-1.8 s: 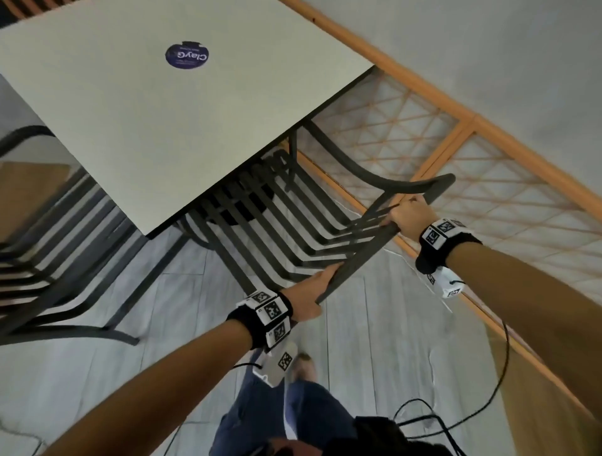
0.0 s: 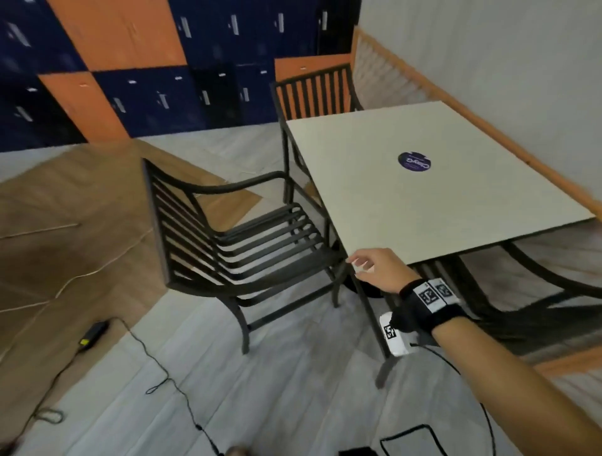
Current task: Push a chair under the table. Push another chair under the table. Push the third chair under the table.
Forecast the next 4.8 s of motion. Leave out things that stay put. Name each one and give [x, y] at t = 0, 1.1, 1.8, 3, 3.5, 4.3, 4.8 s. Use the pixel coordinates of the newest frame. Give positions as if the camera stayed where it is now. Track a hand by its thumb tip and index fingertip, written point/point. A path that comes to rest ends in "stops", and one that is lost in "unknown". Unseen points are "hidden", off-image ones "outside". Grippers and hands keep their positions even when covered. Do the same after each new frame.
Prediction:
dark slatted metal armchair: [246, 246] hidden [231, 230] [255, 223] [250, 210] [297, 20] [297, 20]

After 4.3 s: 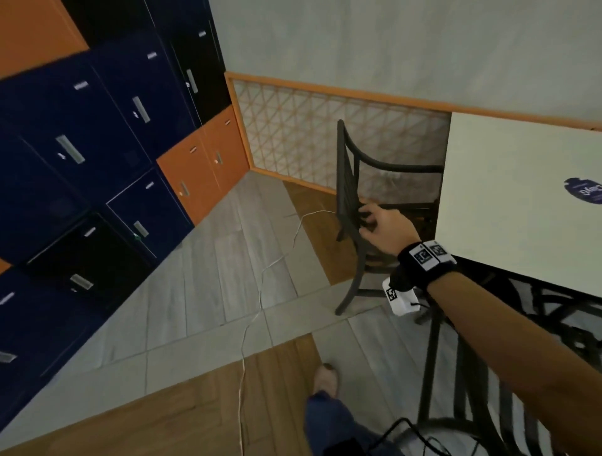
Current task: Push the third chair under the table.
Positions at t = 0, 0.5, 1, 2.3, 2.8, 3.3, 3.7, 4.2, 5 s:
dark slatted metal armchair: hidden hidden hidden [388, 165] [397, 163] [392, 172] [390, 184] stops

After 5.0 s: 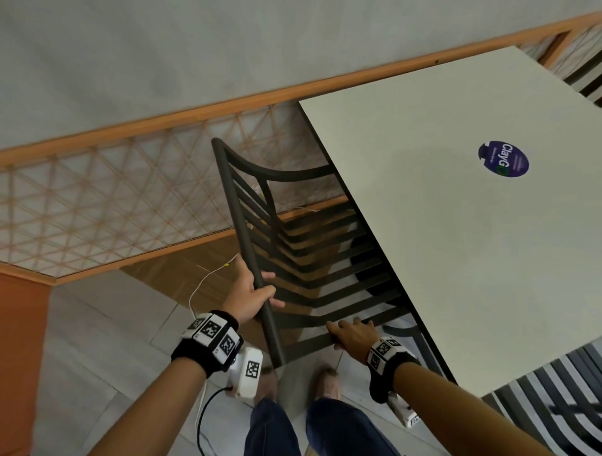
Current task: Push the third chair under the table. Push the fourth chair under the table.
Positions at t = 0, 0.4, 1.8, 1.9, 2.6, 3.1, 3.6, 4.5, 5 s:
dark slatted metal armchair: [589, 80] [589, 80] [589, 80] [589, 80] [589, 80] [589, 80] [589, 80] outside outside
dark slatted metal armchair: [555, 404] [555, 404] [555, 404] [555, 404] outside [601, 424] [522, 375] stops
dark slatted metal armchair: [301, 259] [307, 267] [280, 263] [280, 263] [280, 263] [280, 263] [280, 263] hidden hidden
left hand: [272, 288]/[251, 244] [280, 326]/[249, 283] outside/[553, 424] [588, 434]/[531, 420] [534, 436]/[504, 437] [583, 433]/[537, 421] outside outside outside
right hand: [336, 346]/[327, 324] [366, 389]/[358, 353] outside outside outside outside outside outside outside

